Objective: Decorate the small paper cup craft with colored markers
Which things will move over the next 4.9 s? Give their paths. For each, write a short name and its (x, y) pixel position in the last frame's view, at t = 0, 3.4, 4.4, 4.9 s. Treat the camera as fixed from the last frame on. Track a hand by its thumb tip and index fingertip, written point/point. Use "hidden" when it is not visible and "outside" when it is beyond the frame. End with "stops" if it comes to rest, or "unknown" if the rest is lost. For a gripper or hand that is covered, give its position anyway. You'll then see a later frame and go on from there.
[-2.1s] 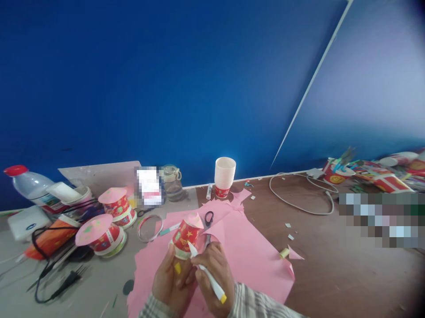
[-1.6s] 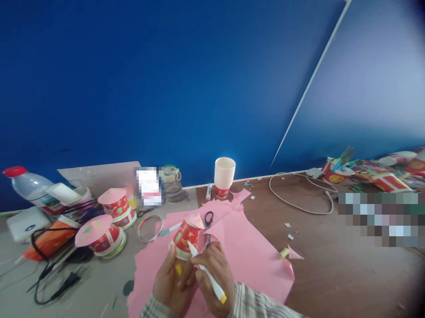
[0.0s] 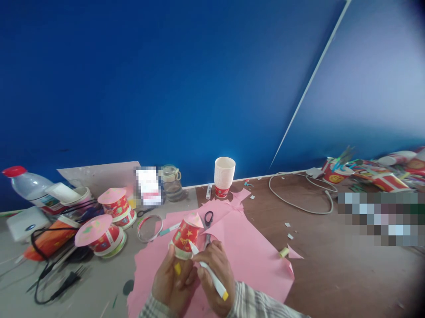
red paper cup craft with pink cone roof: (187, 236) hidden (195, 242) (198, 244)
white marker with yellow end: (209, 270) (208, 280) (216, 236) (219, 237)
yellow marker cap: (177, 268) hidden (178, 277) (178, 273)
right hand: (200, 267)/(192, 264) (197, 276)/(182, 273) (208, 240)/(211, 222) (206, 239)/(210, 224)

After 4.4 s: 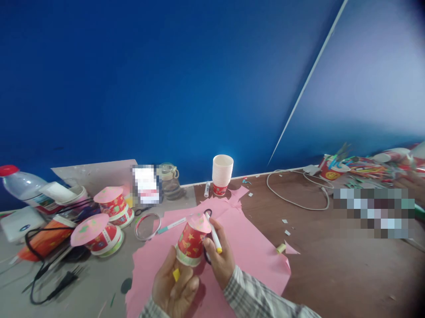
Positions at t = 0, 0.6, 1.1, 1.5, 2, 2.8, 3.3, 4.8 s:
red paper cup craft with pink cone roof: (193, 239) (196, 242) (183, 233) stops
white marker with yellow end: (214, 233) (217, 235) (212, 252) (206, 272) stops
left hand: (173, 248)/(187, 254) (196, 266)/(204, 258) (175, 245)/(180, 256) (173, 244)/(182, 258) (175, 244)/(184, 258) (169, 244)/(181, 260) stops

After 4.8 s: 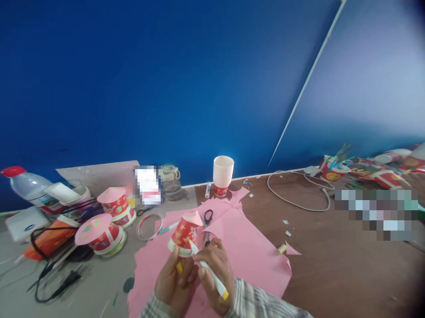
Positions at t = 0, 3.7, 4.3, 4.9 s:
white marker with yellow end: (209, 270) (208, 279) (219, 250) (223, 232)
left hand: (171, 245)/(182, 260) (170, 244)/(180, 262) (174, 243)/(188, 247) (173, 245)/(189, 248)
right hand: (200, 269)/(192, 264) (200, 278)/(185, 273) (213, 252)/(211, 237) (216, 234)/(218, 220)

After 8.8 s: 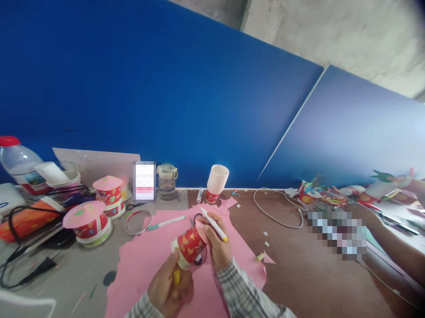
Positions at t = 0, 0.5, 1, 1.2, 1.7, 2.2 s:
red paper cup craft with pink cone roof: (191, 245) (190, 245) (188, 240) (190, 240) (196, 235) (196, 248)
left hand: (178, 249)/(191, 261) (177, 249)/(189, 262) (171, 246)/(191, 252) (172, 249)/(192, 254) (172, 250)/(187, 250) unknown
right hand: (204, 227)/(210, 214) (207, 227)/(208, 214) (205, 231)/(211, 214) (199, 239)/(206, 216) (203, 231)/(212, 211) (204, 232)/(199, 218)

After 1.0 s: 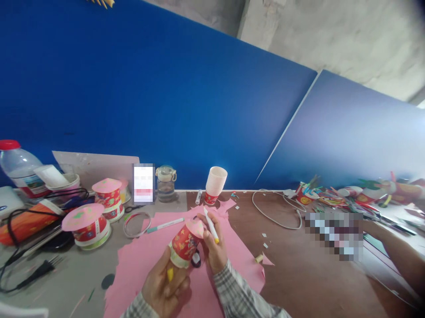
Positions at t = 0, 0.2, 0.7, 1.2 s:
red paper cup craft with pink cone roof: (187, 242) (188, 242) (195, 237) (195, 249)
yellow marker cap: (170, 275) (170, 277) (173, 283) hidden
right hand: (204, 233)/(209, 216) (197, 241)/(205, 218) (202, 232)/(211, 213) (203, 233)/(198, 220)

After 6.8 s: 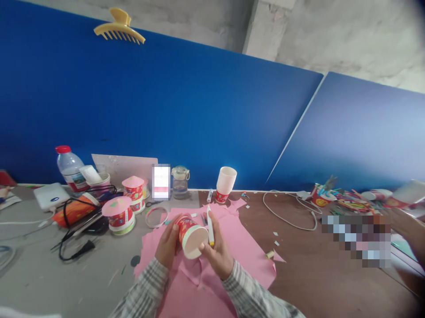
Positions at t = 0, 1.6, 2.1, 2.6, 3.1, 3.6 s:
red paper cup craft with pink cone roof: (191, 236) (192, 244) stops
left hand: (177, 223)/(181, 215) (179, 224)/(188, 217) (179, 225)/(190, 218) (179, 226)/(190, 219) (181, 228)/(187, 217) (176, 228)/(181, 212)
right hand: (198, 242)/(209, 211) (206, 252)/(203, 216) (206, 250)/(204, 216) (204, 242)/(205, 215) stops

